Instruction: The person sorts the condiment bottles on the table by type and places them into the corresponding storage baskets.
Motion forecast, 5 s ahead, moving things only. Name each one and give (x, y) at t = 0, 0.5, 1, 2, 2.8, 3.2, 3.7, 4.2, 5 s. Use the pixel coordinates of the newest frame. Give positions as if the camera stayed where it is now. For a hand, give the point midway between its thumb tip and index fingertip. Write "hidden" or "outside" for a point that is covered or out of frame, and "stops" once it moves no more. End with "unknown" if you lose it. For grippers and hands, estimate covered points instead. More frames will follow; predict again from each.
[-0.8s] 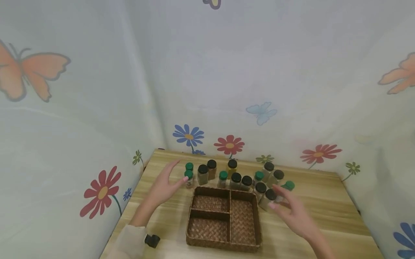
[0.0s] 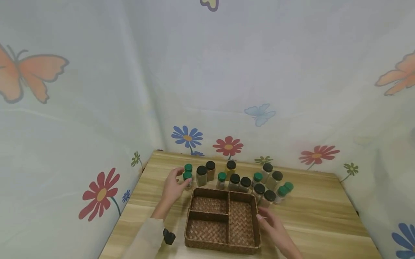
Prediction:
small green-capped spice bottle: (187, 179) (188, 180) (183, 178) (200, 195) stops
left hand: (184, 172) (184, 174) (180, 173) (198, 190) stops

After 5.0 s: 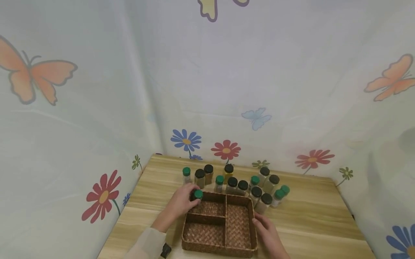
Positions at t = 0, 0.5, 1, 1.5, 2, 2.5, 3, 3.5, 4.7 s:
small green-capped spice bottle: (187, 175) (187, 175) (187, 175) (187, 175) (187, 175) (186, 177) (182, 175) (201, 176) (208, 199)
left hand: (197, 194) (197, 193) (197, 190) (184, 169) (186, 170) (184, 172) (181, 170) (200, 171) (208, 193)

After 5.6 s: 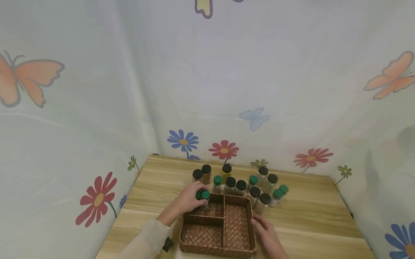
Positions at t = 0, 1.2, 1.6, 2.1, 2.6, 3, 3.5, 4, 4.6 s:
black-capped jar of greenish spice: (197, 176) (197, 176) (197, 179) (197, 179) (197, 180) (192, 176) (191, 170) (197, 197) (191, 224)
left hand: (205, 193) (194, 173) (195, 172) (194, 174) (195, 175) (190, 170) (190, 167) (197, 192) (190, 219)

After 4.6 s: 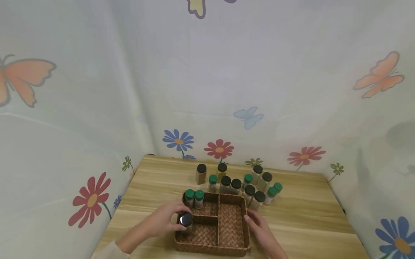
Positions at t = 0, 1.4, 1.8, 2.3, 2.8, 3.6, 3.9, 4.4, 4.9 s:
left hand: (186, 218) (184, 218) (184, 219) (189, 195) (195, 164) (200, 168) (200, 168) (201, 175) (198, 175)

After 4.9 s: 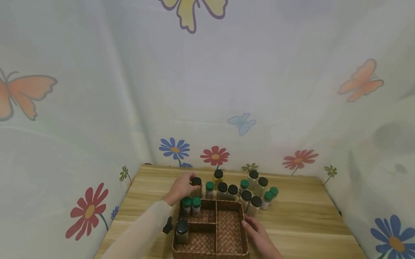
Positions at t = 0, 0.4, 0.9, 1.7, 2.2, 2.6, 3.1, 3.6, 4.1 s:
black-capped jar of brown spice: (196, 186) (191, 179) (198, 190) (201, 226) (199, 234) (197, 233) stops
left hand: (195, 182) (189, 173) (196, 184) (200, 223) (198, 230) (197, 227) (195, 228) (195, 228) (206, 198)

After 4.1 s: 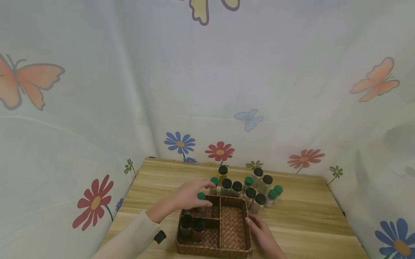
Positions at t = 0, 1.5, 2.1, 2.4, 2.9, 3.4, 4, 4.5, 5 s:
black-capped jar of yellow spice: (222, 174) (222, 174) (222, 174) (223, 173) (223, 174) (222, 175) (223, 168) (222, 157) (223, 191)
left hand: (211, 194) (221, 166) (222, 166) (222, 168) (221, 170) (221, 171) (221, 162) (221, 152) (222, 185)

